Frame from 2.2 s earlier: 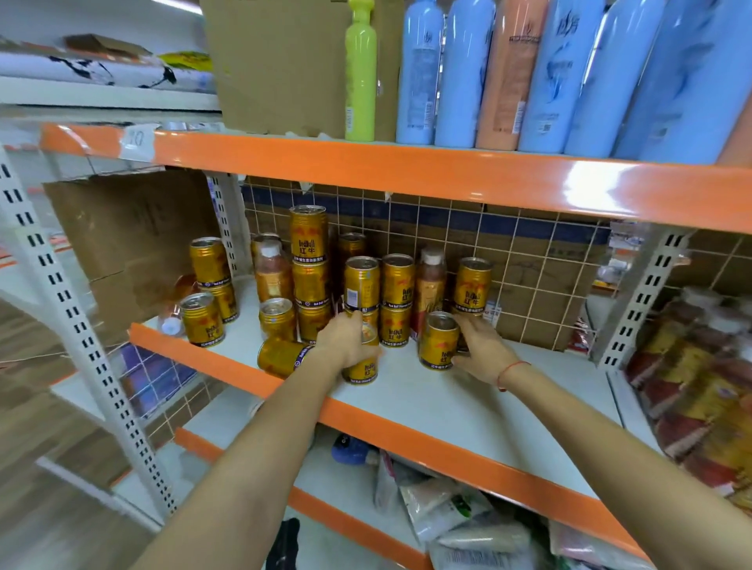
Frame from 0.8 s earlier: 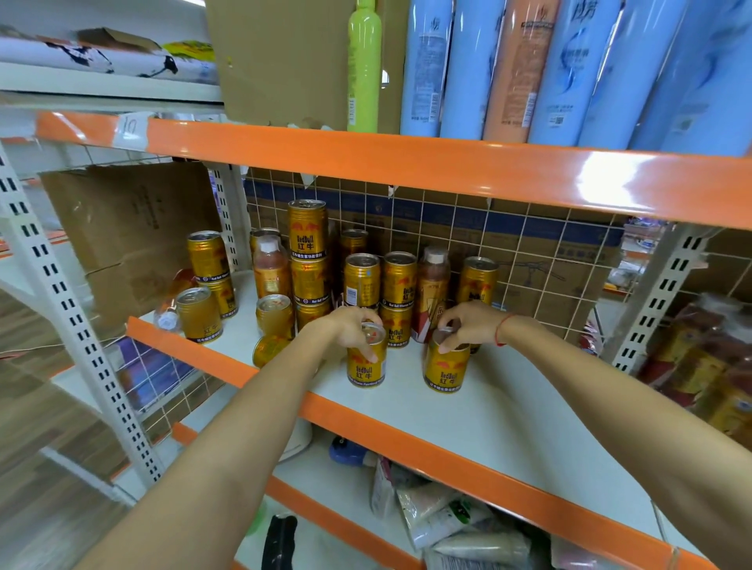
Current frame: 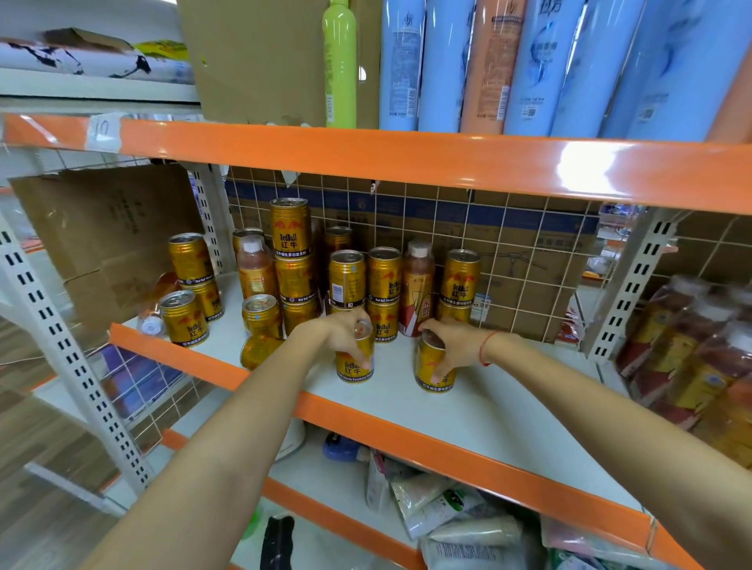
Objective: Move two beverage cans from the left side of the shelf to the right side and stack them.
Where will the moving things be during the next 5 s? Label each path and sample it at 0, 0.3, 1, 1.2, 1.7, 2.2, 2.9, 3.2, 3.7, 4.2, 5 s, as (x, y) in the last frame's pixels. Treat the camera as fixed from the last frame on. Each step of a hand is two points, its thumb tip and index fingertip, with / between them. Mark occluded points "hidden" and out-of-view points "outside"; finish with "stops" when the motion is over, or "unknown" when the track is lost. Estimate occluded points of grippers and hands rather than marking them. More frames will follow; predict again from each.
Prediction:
gold Red Bull can: (355, 353) (357, 353) (423, 366) (460, 397) outside outside outside outside outside outside outside
gold Red Bull can: (434, 362) (435, 360) (512, 380) (569, 416) outside outside outside outside outside outside outside
left hand: (371, 364)/(371, 323) (358, 372)/(367, 320) (429, 384)/(438, 326) (467, 416)/(478, 351) outside/(641, 510) outside outside outside outside outside outside
right hand: (429, 378)/(419, 334) (432, 375)/(422, 326) (505, 394)/(504, 330) (556, 428)/(559, 360) outside outside outside outside outside outside outside

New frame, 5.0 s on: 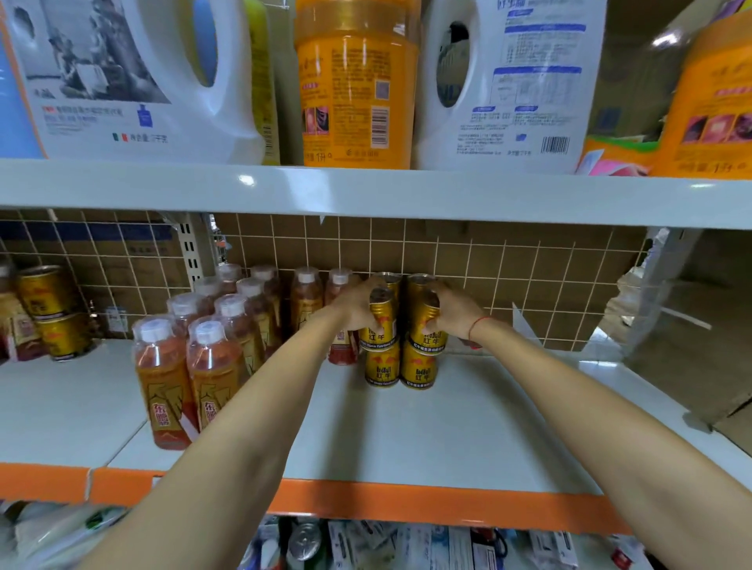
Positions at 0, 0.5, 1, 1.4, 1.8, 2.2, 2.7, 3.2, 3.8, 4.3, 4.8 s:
left hand: (381, 330)/(382, 279) (383, 329)/(381, 277) (388, 323)/(372, 274) (388, 323)/(372, 280) (394, 335)/(370, 297) (398, 342)/(376, 312) (400, 341)/(379, 319) (399, 342)/(379, 320) (397, 353)/(360, 311) (378, 389)/(339, 333) (236, 491)/(173, 426)
right hand: (422, 331)/(422, 288) (419, 331)/(419, 289) (414, 325)/(418, 279) (411, 321)/(418, 281) (408, 350)/(429, 317) (407, 341)/(427, 318) (406, 346)/(423, 325) (407, 346)/(424, 325) (412, 349)/(444, 314) (411, 385)/(442, 329) (301, 477)/(325, 388)

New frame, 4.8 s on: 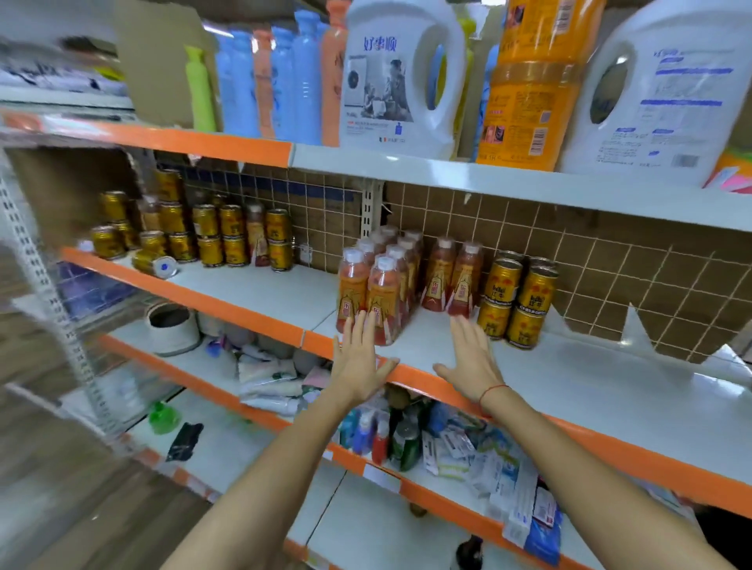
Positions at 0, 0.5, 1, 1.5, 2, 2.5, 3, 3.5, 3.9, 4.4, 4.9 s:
left hand: (397, 351)/(368, 307) (226, 335)/(189, 297) (101, 329)/(65, 295) (113, 296)/(83, 264) (149, 263)/(124, 234) (164, 235)/(152, 207) (188, 234)/(182, 202) (207, 225)/(202, 202) (213, 223)/(207, 205) (219, 218)/(204, 206) (205, 219)/(202, 206)
right hand: (432, 359)/(456, 312) (275, 338)/(285, 291) (168, 331)/(182, 285) (178, 297)/(191, 256) (206, 274)/(220, 239) (211, 250)/(224, 223) (216, 230)/(224, 203) (224, 226)/(230, 197) (225, 220)/(229, 205) (222, 215)/(228, 202) (223, 219)/(229, 199)

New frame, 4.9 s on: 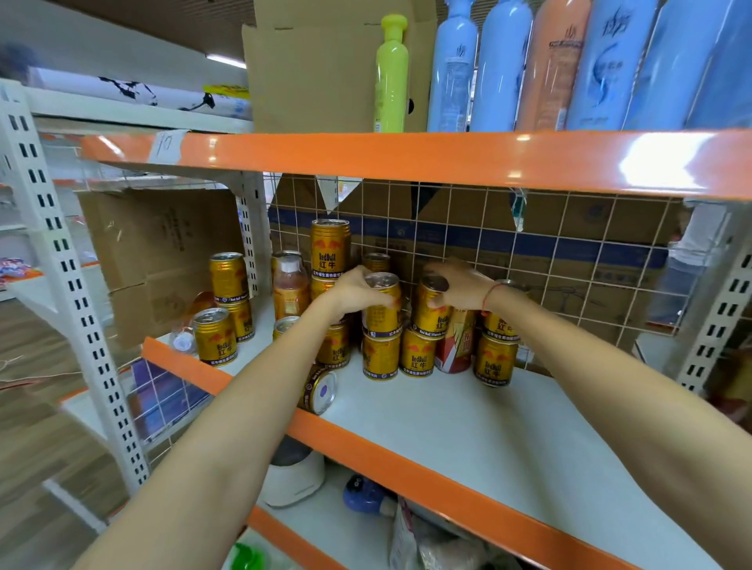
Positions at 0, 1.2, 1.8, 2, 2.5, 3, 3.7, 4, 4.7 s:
gold Red Bull can: (381, 304) (408, 386) (410, 389) (414, 394) (452, 454) outside hidden hidden outside
gold Red Bull can: (431, 306) (458, 388) (464, 390) (476, 395) (557, 470) outside hidden hidden outside
left hand: (392, 303)/(375, 277) (398, 389)/(423, 353) (422, 409)/(426, 356) (428, 414)/(424, 351) (478, 483)/(463, 409) outside/(731, 569) unknown
right hand: (428, 304)/(425, 265) (473, 369)/(473, 364) (461, 409)/(451, 357) (472, 410)/(463, 351) (538, 496)/(567, 416) outside unknown

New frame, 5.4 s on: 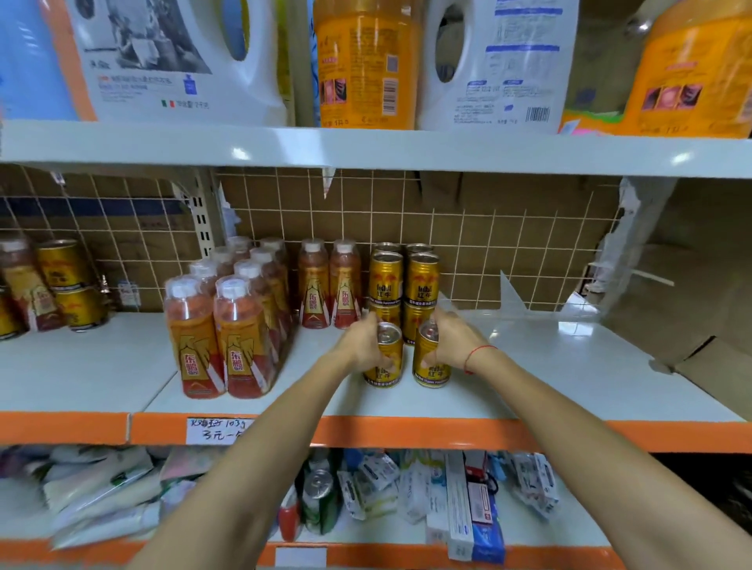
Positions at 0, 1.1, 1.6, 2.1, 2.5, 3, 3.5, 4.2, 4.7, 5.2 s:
gold Red Bull can: (383, 355) (386, 341) (385, 336) (384, 336) (384, 336) (386, 337) (386, 338) (385, 331) stops
gold Red Bull can: (431, 354) (426, 340) (423, 335) (424, 336) (425, 336) (426, 336) (426, 341) (424, 333) stops
left hand: (396, 369)/(380, 320) (395, 374)/(381, 341) (392, 367)/(380, 338) (390, 367)/(380, 339) (390, 367)/(380, 339) (392, 368)/(379, 339) (394, 360)/(369, 313) (363, 393)/(326, 324) (178, 491)/(121, 413) outside
right hand: (419, 366)/(425, 318) (414, 370)/(435, 342) (410, 364)/(429, 336) (409, 363)/(427, 334) (410, 363)/(427, 335) (409, 364)/(427, 334) (413, 355)/(437, 321) (380, 390)/(398, 342) (237, 454)/(251, 385) outside

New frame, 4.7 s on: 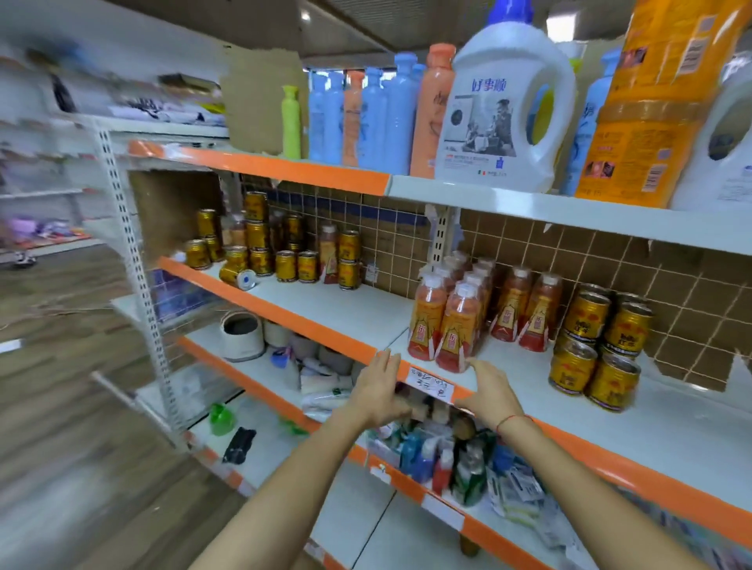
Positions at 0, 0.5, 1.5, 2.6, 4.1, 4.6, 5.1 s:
gold Red Bull can: (256, 207) (256, 207) (256, 207) (256, 207) (256, 206) (272, 222) (278, 225)
left hand: (417, 402)/(395, 344) (277, 345)/(256, 299) (207, 279)/(189, 245) (234, 231)/(227, 212) (262, 213)/(249, 198) (275, 228)/(266, 204) (281, 234)/(276, 207)
right hand: (451, 397)/(465, 358) (313, 344)/(329, 309) (252, 290)/(266, 267) (276, 257)/(289, 239) (339, 254)/(359, 252) (336, 249)/(359, 247) (325, 245)/(352, 236)

